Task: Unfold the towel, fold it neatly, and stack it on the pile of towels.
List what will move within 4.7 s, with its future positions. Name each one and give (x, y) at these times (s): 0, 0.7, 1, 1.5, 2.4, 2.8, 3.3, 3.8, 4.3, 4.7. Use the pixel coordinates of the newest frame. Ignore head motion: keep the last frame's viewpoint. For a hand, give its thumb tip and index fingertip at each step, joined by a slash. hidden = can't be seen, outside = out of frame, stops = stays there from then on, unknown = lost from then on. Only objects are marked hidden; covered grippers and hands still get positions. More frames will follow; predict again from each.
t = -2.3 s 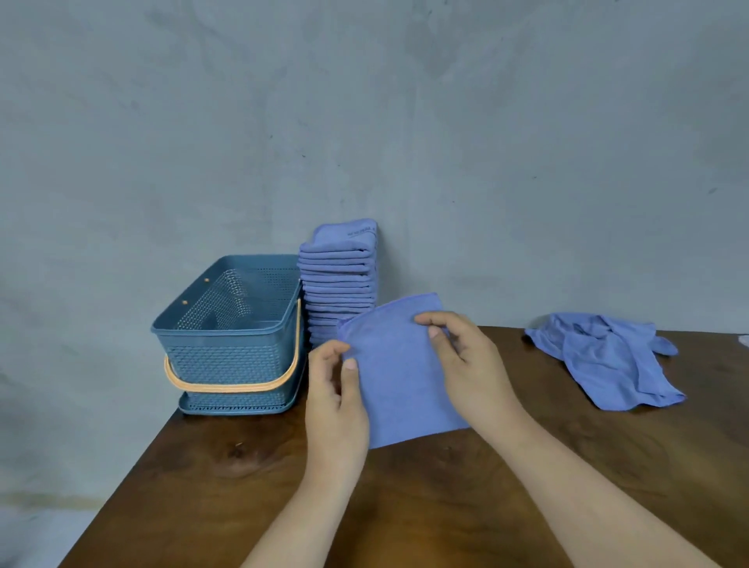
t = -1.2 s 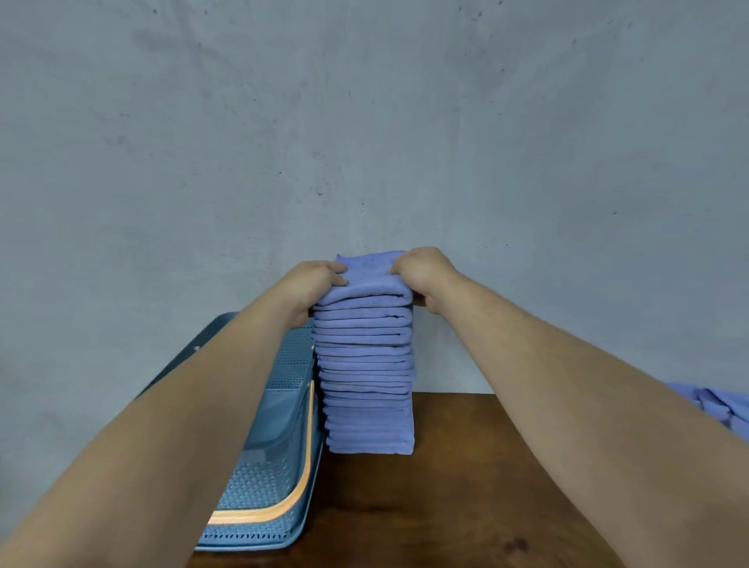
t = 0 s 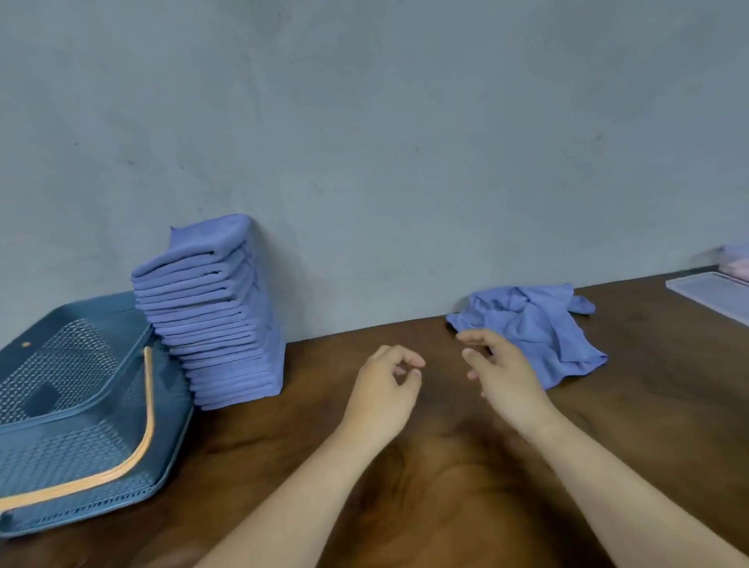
blue towel: (541, 336) (534, 342) (507, 368) (458, 429) (439, 485) (444, 496) (437, 495) (435, 495) (425, 488) (423, 480)
crumpled blue towel: hidden hidden hidden (540, 355) (540, 355) (510, 364) (506, 353) (538, 353) stops
left hand: (418, 372)/(427, 370) (519, 366)/(513, 370) (462, 397)/(461, 402) (420, 416)/(414, 429) (461, 424)/(465, 414) (475, 438)/(459, 371) (445, 413)/(436, 405) (401, 386)/(387, 406) (366, 399)/(367, 382) (357, 387)/(344, 371)
right hand: (471, 350)/(461, 337) (570, 354)/(568, 338) (540, 369)/(534, 346) (482, 397)/(476, 376) (480, 412)/(464, 395) (495, 395)/(479, 395) (504, 384)/(495, 368) (461, 400)/(447, 390) (468, 400)/(462, 383) (429, 378)/(416, 351)

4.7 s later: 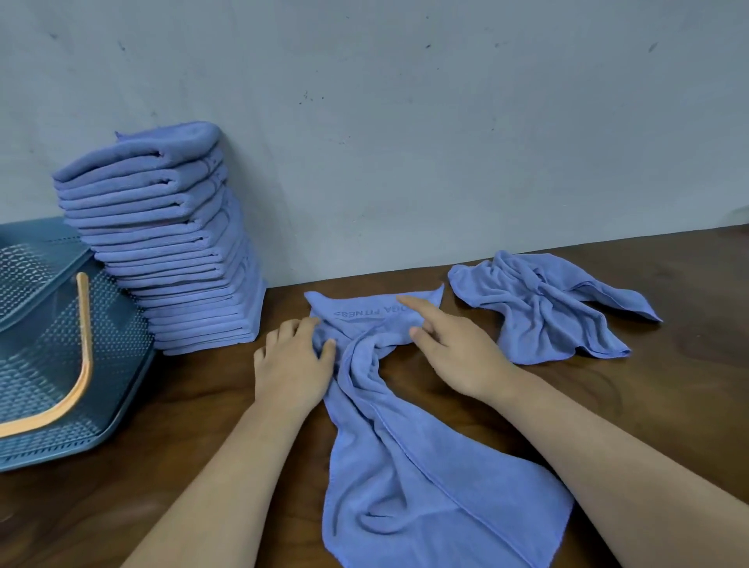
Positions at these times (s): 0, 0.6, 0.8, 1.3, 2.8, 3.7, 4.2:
blue towel: (404, 439) (391, 422) (393, 423) (386, 418) (392, 427) (396, 431) (406, 517)
left hand: (331, 337)/(317, 320) (329, 333)/(332, 317) (339, 339)/(343, 327) (341, 342)/(334, 319) (335, 506)/(317, 439) outside outside
right hand: (414, 326)/(400, 295) (397, 325)/(377, 304) (401, 327)/(392, 330) (414, 304)/(423, 309) (515, 398)/(511, 393) (570, 527)/(577, 549) (589, 512)/(608, 555)

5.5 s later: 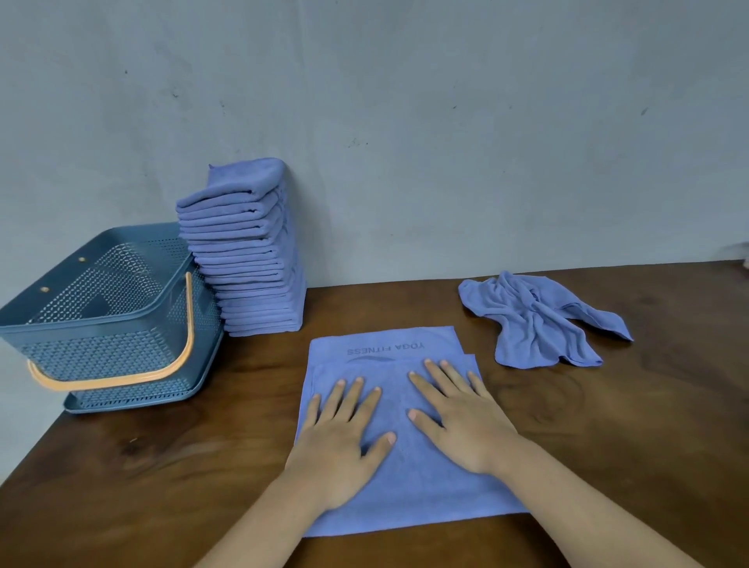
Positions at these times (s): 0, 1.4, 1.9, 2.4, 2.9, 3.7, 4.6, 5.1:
blue towel: (400, 431) (402, 450) (402, 436) (399, 433) (396, 432) (394, 433) (397, 432) (399, 427)
left hand: (391, 431)/(379, 381) (323, 401)/(322, 401) (324, 368)/(322, 347) (315, 379)/(325, 365) (308, 376)/(315, 357) (330, 391)/(318, 362) (351, 382)/(339, 352) (385, 390)/(375, 357)
right hand: (414, 409)/(413, 366) (468, 389)/(471, 383) (455, 355)/(453, 347) (457, 367)/(445, 356) (455, 361)/(443, 344) (416, 402)/(406, 362) (425, 388)/(430, 346) (420, 391)/(430, 345)

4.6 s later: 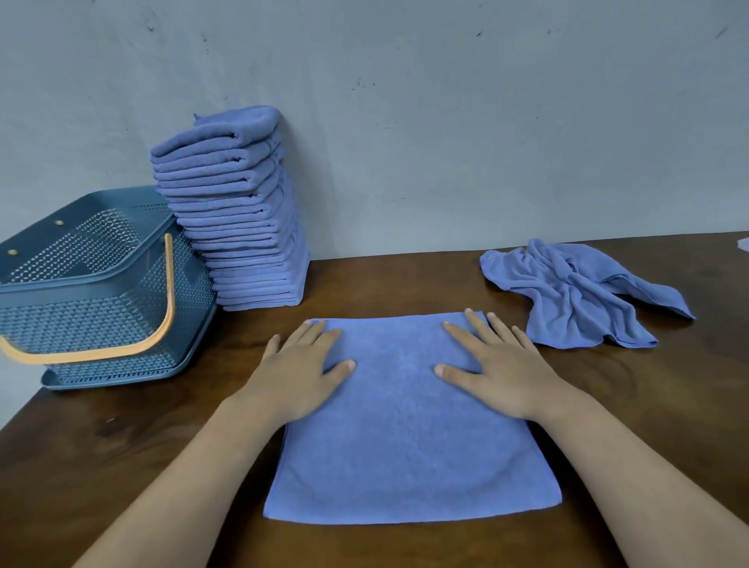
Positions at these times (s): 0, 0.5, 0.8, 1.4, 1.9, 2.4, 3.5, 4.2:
blue towel: (405, 416) (407, 410) (408, 408) (394, 415) (394, 418) (386, 421) (395, 413) (396, 388)
left hand: (352, 357)/(340, 324) (391, 367)/(380, 331) (408, 410)/(400, 362) (332, 410)/(323, 368) (347, 475)/(332, 405) (414, 556)/(407, 543) (289, 500)/(302, 490) (286, 386)/(295, 391)
right hand: (438, 365)/(445, 319) (432, 369)/(444, 317) (431, 370)/(438, 328) (460, 463)/(469, 391) (450, 500)/(454, 408) (449, 529)/(437, 526) (541, 491)/(525, 471) (527, 367)/(519, 378)

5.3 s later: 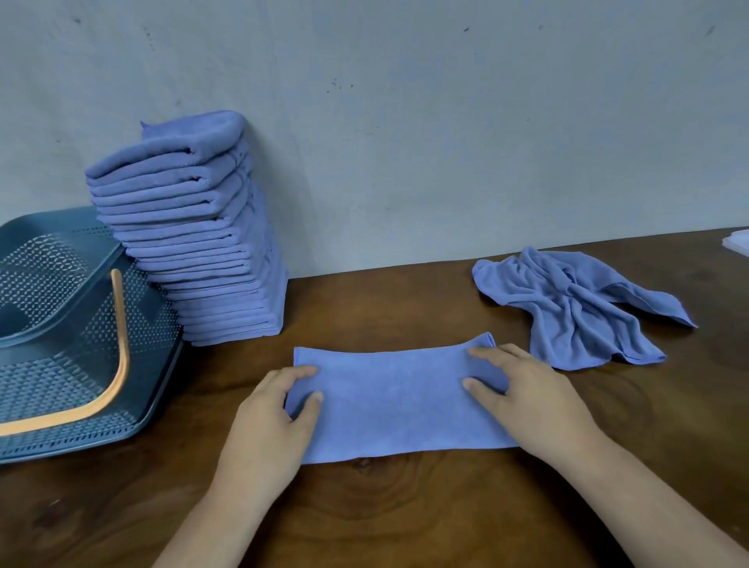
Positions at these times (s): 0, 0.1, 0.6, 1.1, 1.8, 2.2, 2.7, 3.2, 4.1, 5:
blue towel: (398, 401) (397, 402) (396, 406) (400, 405) (414, 433) (418, 429) (431, 434) (426, 442) (335, 456) (332, 456)
left hand: (314, 394)/(318, 367) (321, 400)/(314, 367) (390, 394)/(384, 352) (387, 425)/(356, 354) (439, 457)/(438, 389) (442, 453)/(441, 386) (461, 458)/(453, 389) (338, 469)/(337, 395) (326, 452)/(305, 369) (306, 433)/(312, 376)
right hand: (470, 376)/(468, 349) (465, 378)/(468, 349) (416, 392)/(411, 346) (439, 398)/(436, 343) (468, 392)/(477, 384) (485, 369)/(488, 345) (507, 413)/(501, 360) (515, 412)/(507, 351) (346, 440)/(341, 366) (357, 437)/(351, 390)

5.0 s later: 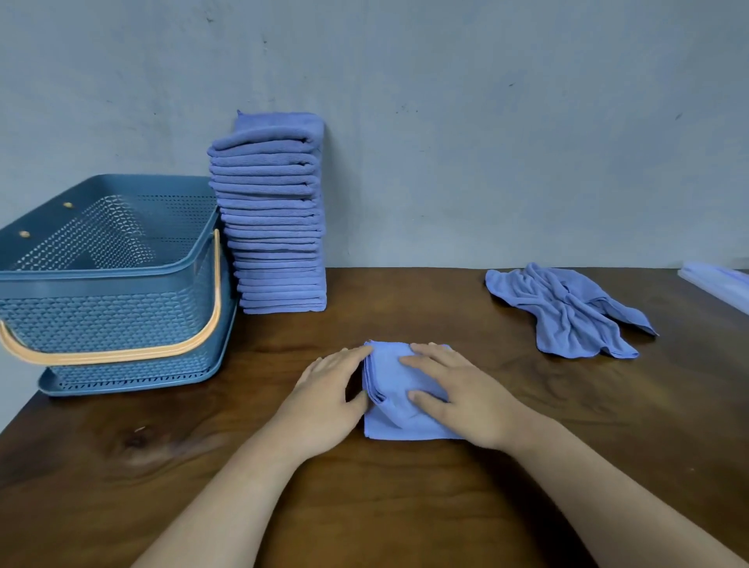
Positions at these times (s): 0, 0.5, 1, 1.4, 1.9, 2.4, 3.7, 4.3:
blue towel: (410, 392) (407, 394) (416, 389) (392, 339) (310, 246) (262, 55) (259, 115) (259, 115)
left hand: (367, 386)/(371, 340) (383, 388)/(384, 352) (369, 362)/(351, 327) (365, 337)/(354, 315) (280, 287)/(216, 235) (306, 300)/(257, 247) (351, 349)/(347, 306) (428, 360)/(434, 332)
right hand: (412, 390)/(402, 356) (395, 413)/(396, 353) (443, 366)/(450, 371) (417, 303)/(413, 268) (343, 193)/(313, 182) (282, 55)/(285, 34) (428, 254)/(425, 238) (497, 346)/(497, 327)

